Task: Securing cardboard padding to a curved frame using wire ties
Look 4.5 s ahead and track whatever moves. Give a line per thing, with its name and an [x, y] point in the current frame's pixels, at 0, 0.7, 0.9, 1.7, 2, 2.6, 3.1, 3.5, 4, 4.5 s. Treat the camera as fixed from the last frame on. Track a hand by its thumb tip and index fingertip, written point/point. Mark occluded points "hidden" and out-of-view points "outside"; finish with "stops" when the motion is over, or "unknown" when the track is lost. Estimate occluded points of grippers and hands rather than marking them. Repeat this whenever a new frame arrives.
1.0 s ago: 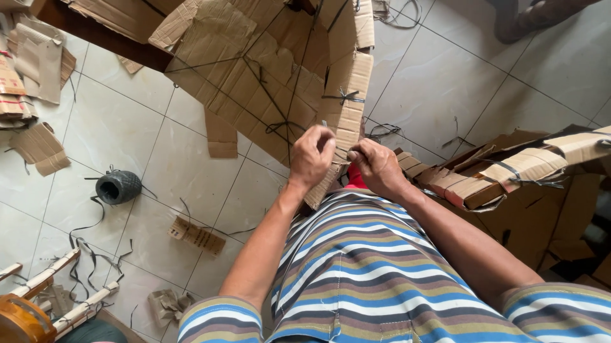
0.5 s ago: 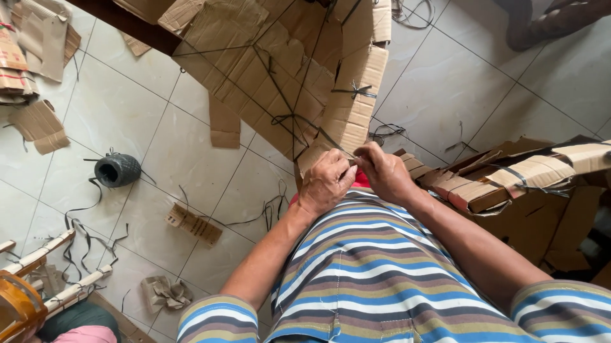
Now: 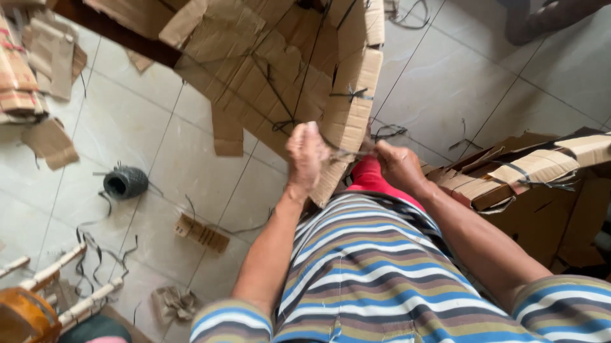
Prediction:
black plastic tie string: [347, 153] [352, 152] [354, 150] [338, 141] [340, 141] [330, 148] [312, 142] [326, 148] stops
left hand: [311, 124]/[318, 139] [345, 145]/[337, 148] [344, 146]/[331, 152] [343, 146]/[327, 153] [346, 146]/[337, 141] [329, 150]/[324, 135] [277, 124]/[276, 136] [326, 138]/[328, 138] [335, 140]/[329, 131] [336, 136]/[333, 142]
right hand: [375, 156]/[375, 156] [376, 114]/[377, 127] [380, 117]/[382, 131] [346, 101]/[350, 117] [354, 115]/[358, 128] [348, 156]/[337, 152] [352, 160]/[333, 145] [348, 157]/[332, 149] [345, 158]/[334, 152] [352, 158]/[330, 146]

